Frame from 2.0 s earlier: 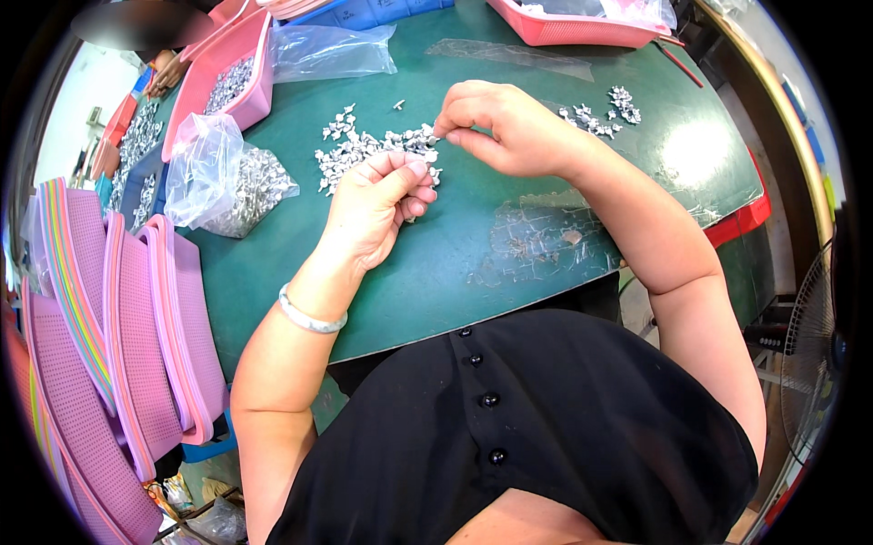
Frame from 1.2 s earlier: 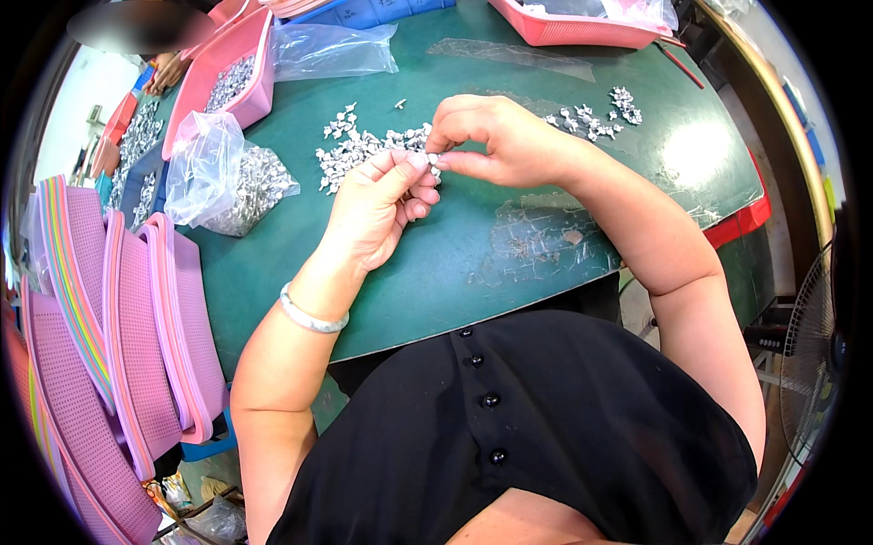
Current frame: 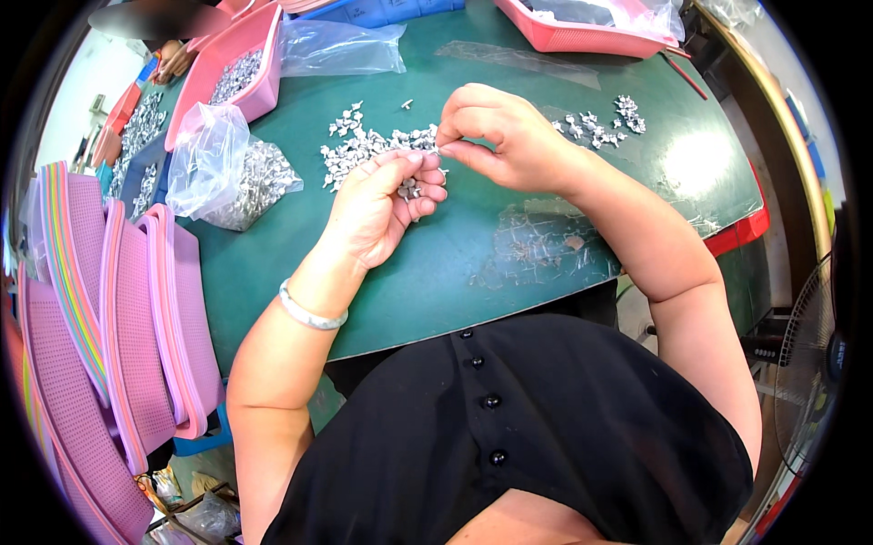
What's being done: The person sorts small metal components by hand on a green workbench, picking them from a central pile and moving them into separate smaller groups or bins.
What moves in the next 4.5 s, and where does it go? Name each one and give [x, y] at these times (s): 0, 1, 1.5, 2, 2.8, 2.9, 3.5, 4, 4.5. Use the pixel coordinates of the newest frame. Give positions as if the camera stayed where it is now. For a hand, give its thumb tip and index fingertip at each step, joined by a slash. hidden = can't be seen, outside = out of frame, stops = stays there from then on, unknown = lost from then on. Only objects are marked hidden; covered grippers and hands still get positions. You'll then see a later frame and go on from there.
handful of small metal parts: [409, 189] [411, 193] [407, 187] [414, 190] [408, 195] [377, 185] hidden hidden hidden
left hand: [413, 157]/[431, 160] [422, 159]/[425, 166] [405, 164]/[410, 163] [418, 161]/[432, 161] [418, 159]/[426, 170] [383, 146]/[391, 158] [208, 123]/[212, 133] [290, 295]/[276, 277] [347, 372]/[332, 345]
right hand: [453, 149]/[451, 141] [472, 103]/[464, 98] [460, 128]/[456, 121] [445, 139]/[452, 132] [459, 148]/[461, 143] [461, 147]/[462, 143] [455, 149]/[456, 147] [466, 149]/[466, 146] [459, 148]/[459, 142]

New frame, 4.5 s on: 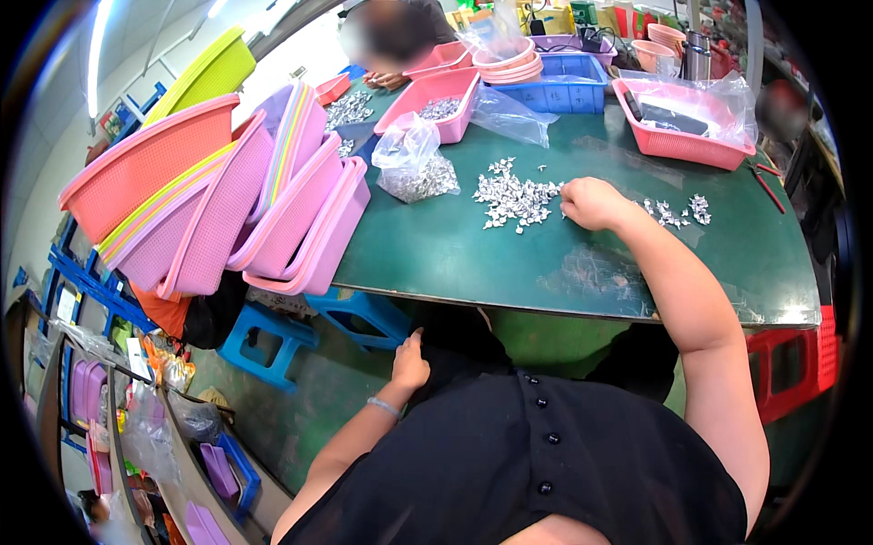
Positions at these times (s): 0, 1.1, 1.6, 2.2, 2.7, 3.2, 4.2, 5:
left hand: [417, 358]/[419, 331] [410, 420]/[414, 421] [428, 351]/[428, 346] [514, 285]/[512, 245] [432, 281]/[427, 246] [439, 285]/[431, 249] [474, 286]/[460, 250] [481, 293]/[464, 246]
right hand: [568, 209]/[571, 207] [573, 214]/[558, 207] [587, 267]/[586, 254] [501, 283]/[501, 254] [435, 279]/[434, 260] [429, 282]/[426, 261] [444, 293]/[446, 271] [442, 288]/[442, 267]

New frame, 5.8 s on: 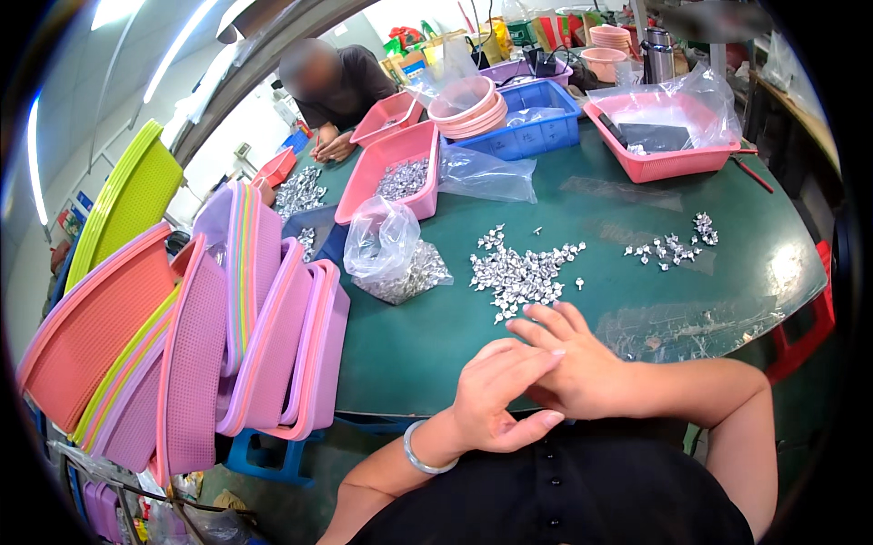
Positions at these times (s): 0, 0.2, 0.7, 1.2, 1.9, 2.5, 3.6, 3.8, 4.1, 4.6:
left hand: [555, 413]/[556, 352] [583, 381]/[583, 322] [584, 361]/[587, 311] [581, 372]/[588, 311] [575, 374]/[582, 304] [569, 378]/[575, 308] [566, 364]/[567, 289] [566, 365]/[567, 289] [566, 361]/[566, 288] [568, 358]/[568, 287]
right hand: [529, 390]/[515, 360] [546, 359]/[526, 334] [554, 350]/[529, 325] [557, 352]/[534, 334] [556, 345]/[539, 324] [553, 347]/[536, 329] [553, 354]/[543, 345] stops

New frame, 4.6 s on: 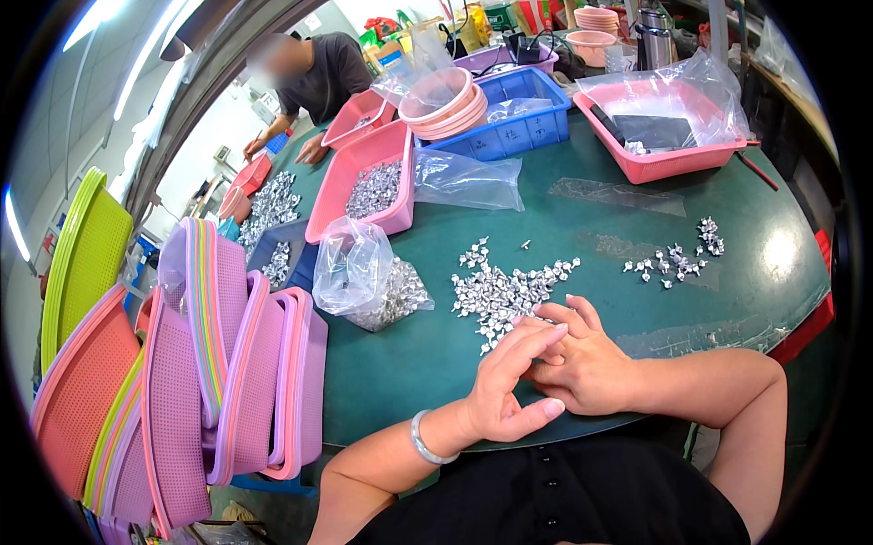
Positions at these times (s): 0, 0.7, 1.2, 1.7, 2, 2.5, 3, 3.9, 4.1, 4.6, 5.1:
large pile of silver metal parts: [502, 292] [502, 292] [502, 292] [502, 292] [502, 292] [509, 297] [507, 300] [524, 290] stops
left hand: [559, 406]/[560, 325] [557, 404]/[562, 323] [556, 406]/[561, 332] [560, 404]/[568, 335] [548, 376]/[552, 323] [450, 269]/[454, 258] [473, 288]/[483, 282] [471, 283]/[472, 283] [503, 285]/[499, 275] [502, 294]/[498, 279] [510, 300]/[506, 284]
right hand: [541, 387]/[533, 376] [542, 391]/[529, 384] [547, 378]/[534, 368] [549, 380]/[537, 369] [549, 359]/[541, 349] [484, 282]/[467, 248] [532, 348]/[505, 304] [335, 319]/[257, 301] [320, 506]/[240, 522] [507, 413]/[469, 412] [553, 385]/[515, 383]

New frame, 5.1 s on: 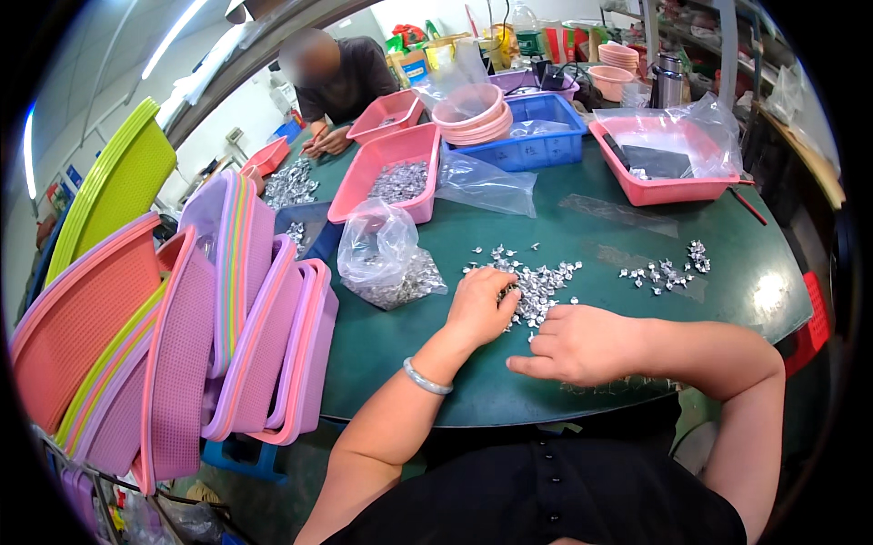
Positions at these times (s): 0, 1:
right hand: [553, 366]/[520, 361] [460, 478]/[409, 472]

